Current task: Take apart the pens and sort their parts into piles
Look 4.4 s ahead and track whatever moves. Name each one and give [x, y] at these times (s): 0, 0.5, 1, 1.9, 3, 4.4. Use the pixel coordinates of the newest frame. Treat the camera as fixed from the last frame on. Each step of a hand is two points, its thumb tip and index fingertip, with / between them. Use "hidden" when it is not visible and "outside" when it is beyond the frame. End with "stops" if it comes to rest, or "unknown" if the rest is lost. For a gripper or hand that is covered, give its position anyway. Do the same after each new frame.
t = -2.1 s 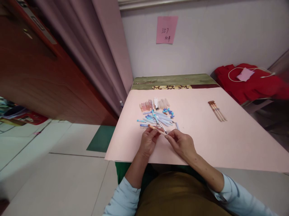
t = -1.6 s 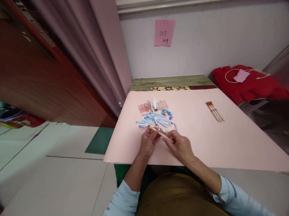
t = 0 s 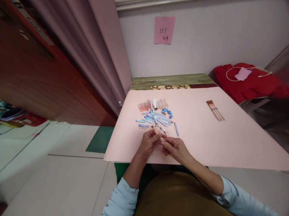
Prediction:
peach pen with brown end: [159, 136] [159, 136] [158, 135] [183, 118] [180, 121] [181, 121]
left hand: [161, 135]/[162, 136] [161, 134]/[162, 135] [160, 133]/[162, 134] [138, 118]/[136, 120] [138, 127]/[138, 125] [140, 129]/[143, 129]
right hand: [161, 142]/[163, 149] [161, 143]/[163, 146] [161, 141]/[162, 146] [186, 126]/[183, 125] stops

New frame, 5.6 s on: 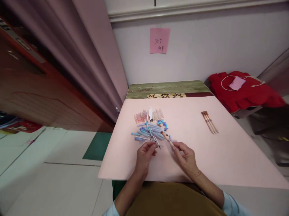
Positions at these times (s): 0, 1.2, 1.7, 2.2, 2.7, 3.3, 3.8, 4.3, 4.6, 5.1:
peach pen with brown end: [168, 140] [158, 161] [157, 161] [158, 159] [167, 150] [185, 137] [187, 138] [185, 138] [185, 138] [179, 142]
lavender pen barrel: [171, 139] [173, 142] [176, 136] [174, 131] stops
left hand: [155, 145]/[155, 144] [144, 148]/[144, 148] [144, 148]/[144, 149] [145, 146]/[145, 147] [158, 138]/[158, 140] [169, 144]/[171, 145] [179, 141]/[178, 141] [177, 140]/[178, 141] [172, 141]/[172, 143] [168, 143]/[169, 142]
right hand: [174, 148]/[171, 146] [173, 148]/[177, 150] [178, 141]/[179, 145] [177, 136]/[179, 141] [172, 156]/[171, 156] [189, 143]/[187, 141] [189, 144]/[187, 140] [188, 144]/[185, 141] [188, 144]/[185, 141] [182, 148]/[179, 146]

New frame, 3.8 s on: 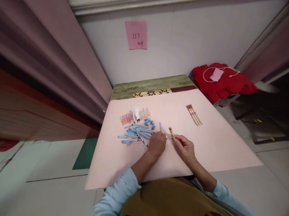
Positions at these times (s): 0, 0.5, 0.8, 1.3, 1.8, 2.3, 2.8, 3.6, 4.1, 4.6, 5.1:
peach pen with brown end: [173, 135] [170, 136] [171, 135] [165, 141] [150, 150] [140, 157] [138, 159] [143, 158] [144, 157] [145, 153] [147, 144]
left hand: [166, 139]/[165, 139] [164, 138]/[165, 139] [159, 140]/[160, 141] [154, 144]/[155, 142] [149, 148]/[150, 148] [139, 151]/[141, 149] [136, 152]/[140, 150] [143, 151]/[146, 150] [144, 153]/[146, 152] [145, 151]/[146, 149] [150, 146]/[149, 145]
right hand: [175, 140]/[173, 137] [173, 141]/[171, 138] [173, 141]/[171, 139] [167, 146]/[165, 144] [152, 154]/[151, 157] [151, 126]/[149, 126] [148, 126]/[148, 127] [143, 135]/[144, 132] [144, 138]/[144, 135] [148, 141]/[148, 135] [152, 150]/[152, 151]

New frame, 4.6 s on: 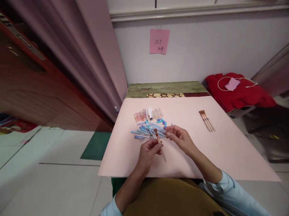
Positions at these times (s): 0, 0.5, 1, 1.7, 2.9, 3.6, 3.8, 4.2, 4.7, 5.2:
peach pen with brown end: [161, 146] [162, 139] [206, 118] [209, 120] stops
small brown pen topper: [155, 130] [155, 129] [202, 107] [205, 110] stops
left hand: [162, 144]/[162, 144] [166, 141]/[164, 141] [150, 143]/[149, 140] [142, 147]/[141, 144] [143, 147]/[142, 145] [143, 148]/[142, 146] [142, 148]/[142, 146] [142, 148]/[142, 146] [138, 135]/[137, 132] [131, 136]/[130, 133]
right hand: [166, 135]/[164, 131] [167, 146]/[166, 147] [207, 124]/[207, 125] [215, 122]/[214, 123] [215, 122]/[214, 123] [178, 122]/[177, 123] stops

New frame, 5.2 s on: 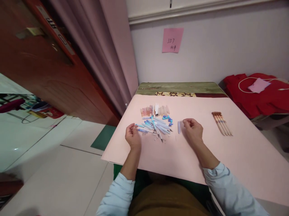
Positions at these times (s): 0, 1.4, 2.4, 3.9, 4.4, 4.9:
blue pen inner mechanism: hidden hidden [144, 128] [132, 128] [137, 127] [137, 127]
left hand: [134, 127]/[134, 124] [136, 127]/[138, 125] [146, 130]/[147, 128] [129, 124]/[132, 126] [136, 126]/[137, 127] [137, 126]/[138, 127]
right hand: [185, 121]/[184, 122] [151, 124]/[153, 124] [149, 134]/[149, 132] [176, 131]/[175, 131] [167, 140]/[165, 141] [169, 138]/[168, 139]

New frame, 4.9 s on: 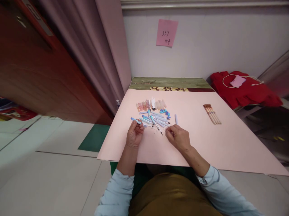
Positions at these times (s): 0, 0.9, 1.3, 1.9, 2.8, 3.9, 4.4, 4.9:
blue pen inner mechanism: [137, 121] [138, 122] [140, 121] [140, 121] [146, 126] [141, 123] stops
left hand: [137, 120]/[138, 120] [136, 121]/[137, 119] [138, 122]/[140, 120] [139, 121]/[140, 120] [148, 127]/[148, 124] [141, 123]/[141, 122] [140, 123]/[140, 121] [142, 123]/[142, 122]
right hand: [169, 130]/[168, 131] [171, 131]/[170, 132] [179, 127]/[178, 127] [177, 130]/[175, 128] [156, 129]/[157, 128] [172, 128]/[171, 128] [174, 130]/[172, 131] [171, 131]/[170, 133]

